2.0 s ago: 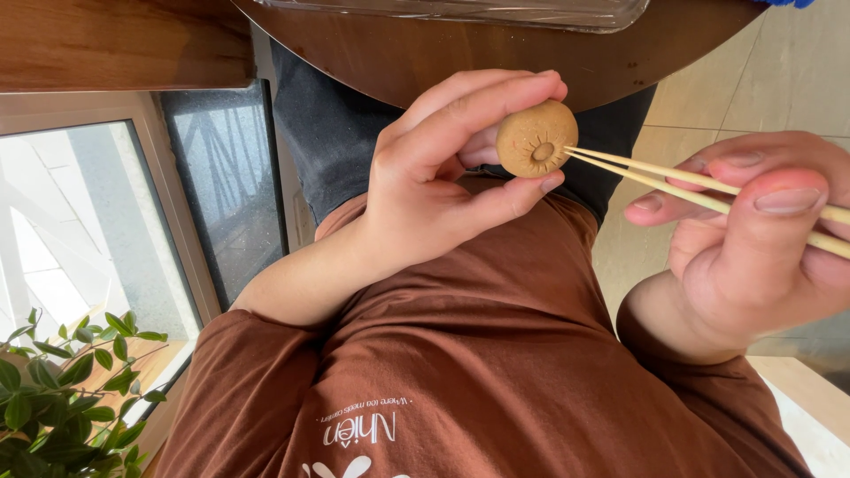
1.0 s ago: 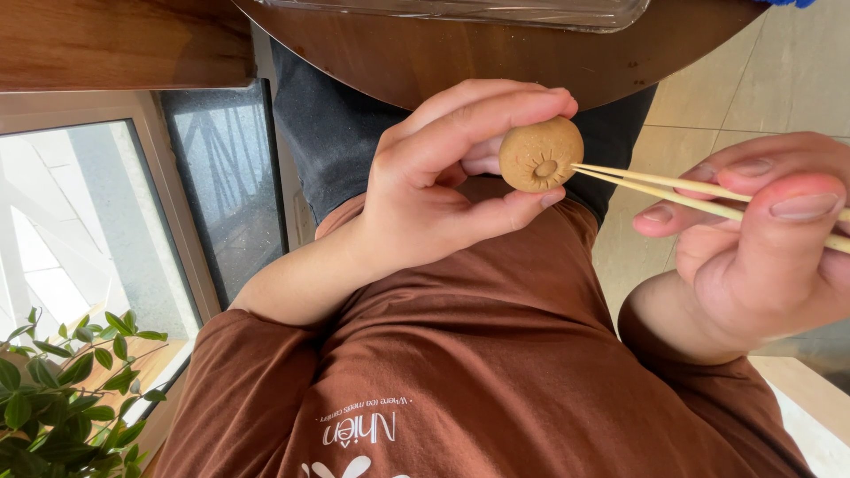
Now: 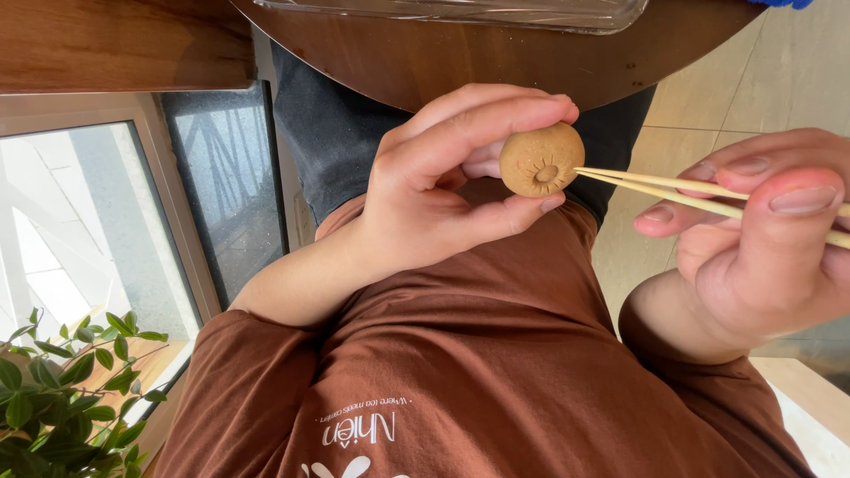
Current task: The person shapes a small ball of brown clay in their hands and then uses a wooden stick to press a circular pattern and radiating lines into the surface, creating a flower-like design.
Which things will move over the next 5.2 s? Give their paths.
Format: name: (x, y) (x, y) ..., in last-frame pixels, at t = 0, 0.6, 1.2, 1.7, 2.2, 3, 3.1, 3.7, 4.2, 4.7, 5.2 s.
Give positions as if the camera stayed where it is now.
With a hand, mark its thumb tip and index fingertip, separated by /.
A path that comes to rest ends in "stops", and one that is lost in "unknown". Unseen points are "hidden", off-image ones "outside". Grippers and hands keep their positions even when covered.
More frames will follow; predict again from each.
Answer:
brown clay ball: (542, 159) (543, 162) (541, 159) (540, 156) (538, 151) (541, 121) (542, 109) (541, 106) (548, 133) stops
pair of wooden sticks: (720, 199) (722, 202) (722, 202) (721, 203) (743, 186) outside outside outside (744, 220) (736, 228) (732, 227)
left hand: (563, 200)/(557, 110) (564, 199)/(555, 114) (567, 202)/(555, 108) (563, 199)/(551, 108) (562, 198)/(550, 99) (550, 171)/(543, 74) (547, 166)/(542, 61) (560, 165)/(546, 39) (561, 193)/(559, 76) (564, 199)/(561, 79) (563, 201)/(560, 81)
right hand: (806, 165)/(735, 197) (808, 167)/(737, 206) (807, 167)/(734, 201) (818, 168)/(739, 214) (836, 161)/(786, 160) outside outside outside (833, 233)/(769, 202) (813, 237)/(758, 206) (806, 235)/(756, 206)

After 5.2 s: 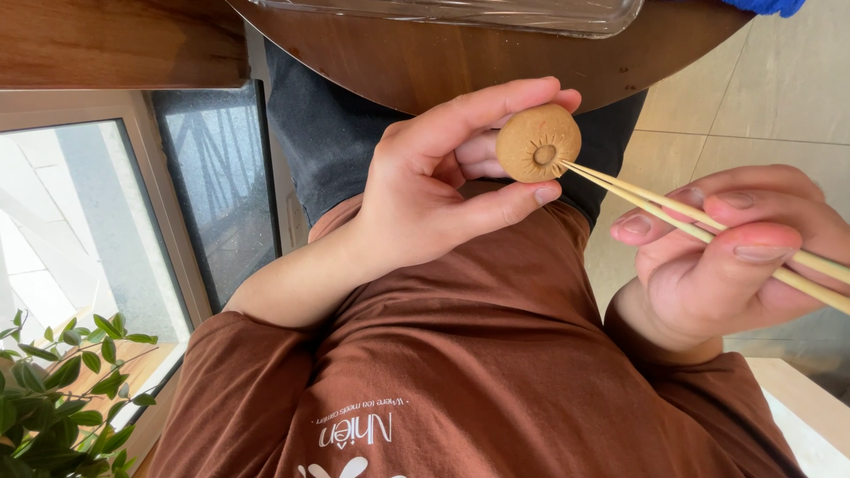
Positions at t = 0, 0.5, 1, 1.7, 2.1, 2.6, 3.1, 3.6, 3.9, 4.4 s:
pair of wooden sticks: (712, 230) (709, 230) (711, 231) (740, 219) (721, 215) (711, 212) stops
left hand: (551, 204)/(548, 87) (552, 206)/(547, 89) (552, 207)/(547, 90) (553, 198)/(537, 102) (557, 189)/(544, 88) (557, 193)/(543, 96) (558, 189)/(541, 99) (558, 191)/(541, 101) stops
right hand: (780, 237)/(734, 209) (773, 235)/(730, 211) (775, 234)/(729, 209) (826, 239)/(770, 218) (796, 210)/(733, 213) (781, 194)/(719, 200) (777, 189)/(715, 197) stops

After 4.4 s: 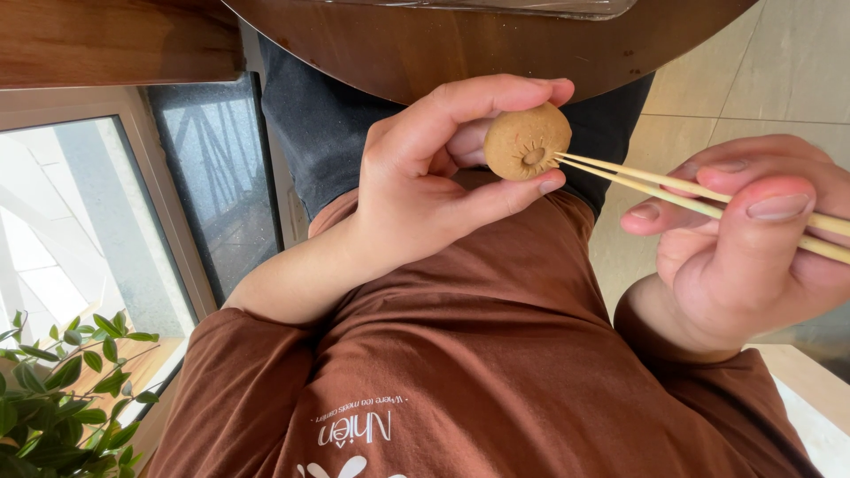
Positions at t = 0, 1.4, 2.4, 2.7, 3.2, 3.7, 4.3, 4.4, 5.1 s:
brown clay ball: (527, 142) (532, 158) (533, 166) (533, 167) (533, 162) (529, 157) (532, 117) (533, 116) (525, 96)
pair of wooden sticks: (715, 203) (719, 207) (722, 209) (723, 212) (724, 212) (724, 209) outside outside (778, 76)
left hand: (557, 189)/(538, 95) (561, 208)/(546, 112) (562, 213)/(550, 124) (565, 215)/(550, 125) (562, 210)/(547, 118) (560, 207)/(544, 111) (540, 179)/(526, 60) (540, 178)/(534, 61) (545, 154)/(530, 33)
right hand: (787, 181)/(723, 185) (797, 175)/(727, 197) (797, 173)/(724, 199) (795, 171)/(726, 211) (795, 176)/(730, 210) (807, 183)/(740, 213) outside outside (770, 26)/(782, 7)

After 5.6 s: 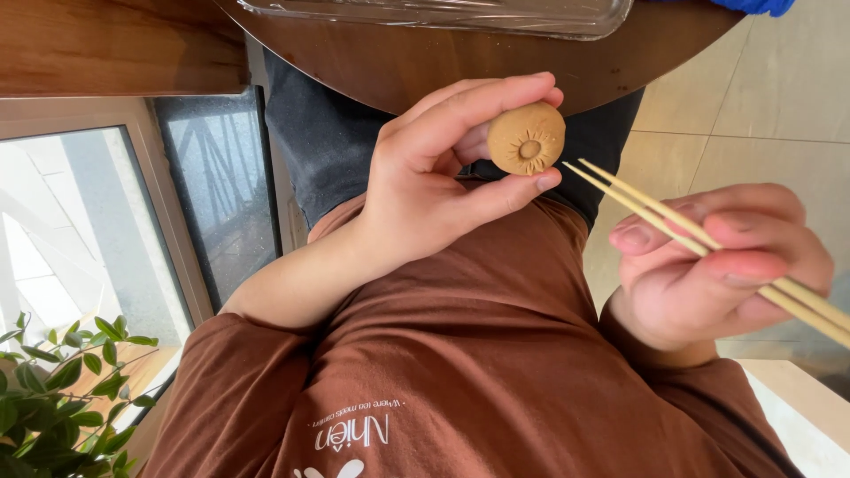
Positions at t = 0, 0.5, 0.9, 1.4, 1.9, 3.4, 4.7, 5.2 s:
brown clay ball: (526, 138) (516, 137) (517, 141) (515, 143) (507, 139) (509, 122) (509, 138) (509, 138)
pair of wooden sticks: (711, 247) (678, 258) (677, 258) (676, 257) (703, 252) (715, 152) (688, 172) (687, 169)
left hand: (557, 184)/(543, 85) (547, 182)/(534, 78) (547, 187)/(534, 83) (545, 189)/(531, 83) (540, 189)/(520, 97) (532, 160)/(524, 65) (540, 166)/(528, 92) (539, 168)/(527, 94)
right hand: (769, 266)/(728, 228) (711, 266)/(682, 232) (704, 265)/(683, 236) (699, 262)/(681, 234) (758, 270)/(721, 230) (770, 120)/(729, 129) (752, 139)/(706, 149) (746, 137)/(704, 144)

